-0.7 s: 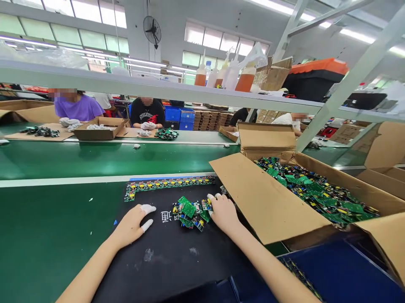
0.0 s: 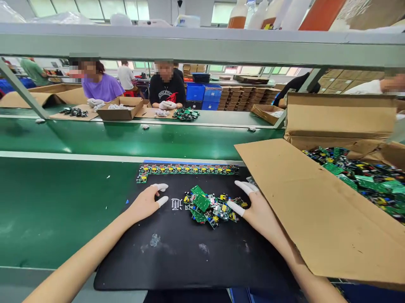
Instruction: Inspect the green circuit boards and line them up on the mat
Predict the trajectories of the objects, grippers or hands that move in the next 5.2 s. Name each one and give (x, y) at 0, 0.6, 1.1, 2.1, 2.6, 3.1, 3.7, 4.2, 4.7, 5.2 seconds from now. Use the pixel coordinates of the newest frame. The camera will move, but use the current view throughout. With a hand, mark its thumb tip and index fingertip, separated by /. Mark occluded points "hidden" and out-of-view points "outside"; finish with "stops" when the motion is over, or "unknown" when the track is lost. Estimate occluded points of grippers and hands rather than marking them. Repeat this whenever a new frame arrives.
green circuit board with yellow transformer: hidden (180, 184) (189, 206) (192, 208) (191, 207) (191, 207) (191, 208) (193, 209) stops
left hand: (166, 196)/(168, 186) (179, 189)/(179, 177) (193, 210)/(191, 192) (192, 214)/(193, 198) (192, 216)/(193, 199) (193, 217)/(193, 198) (193, 217)/(195, 196) (194, 220)/(197, 197) (194, 223)/(198, 200) (194, 222)/(198, 201)
right hand: (229, 198)/(233, 181) (173, 236)/(169, 231) (191, 211)/(185, 200) (190, 210)/(187, 207) (193, 212)/(193, 210) (193, 211)/(190, 209) (192, 215)/(186, 210) (194, 211)/(184, 210) (194, 216)/(185, 215) (194, 217)/(183, 214)

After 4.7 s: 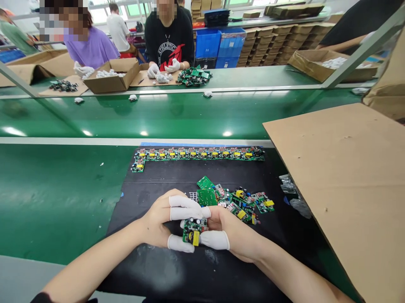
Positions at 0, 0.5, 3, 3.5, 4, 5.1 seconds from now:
green circuit board with yellow transformer: (194, 231) (194, 230) (169, 176) (172, 180) (170, 175) (173, 180)
small crumpled gray wad: (301, 208) (301, 208) hidden hidden hidden (191, 218)
left hand: (195, 247)/(202, 214) (195, 247)/(202, 213) (168, 183)/(163, 164) (171, 187)/(167, 168) (169, 183)/(165, 164) (172, 186)/(170, 168)

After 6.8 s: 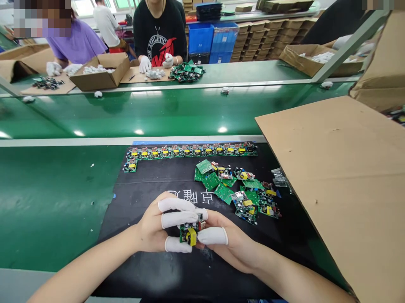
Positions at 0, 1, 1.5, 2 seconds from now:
right hand: (198, 241)/(190, 228) (197, 244)/(187, 229) (195, 240)/(195, 233) (190, 246)/(186, 231)

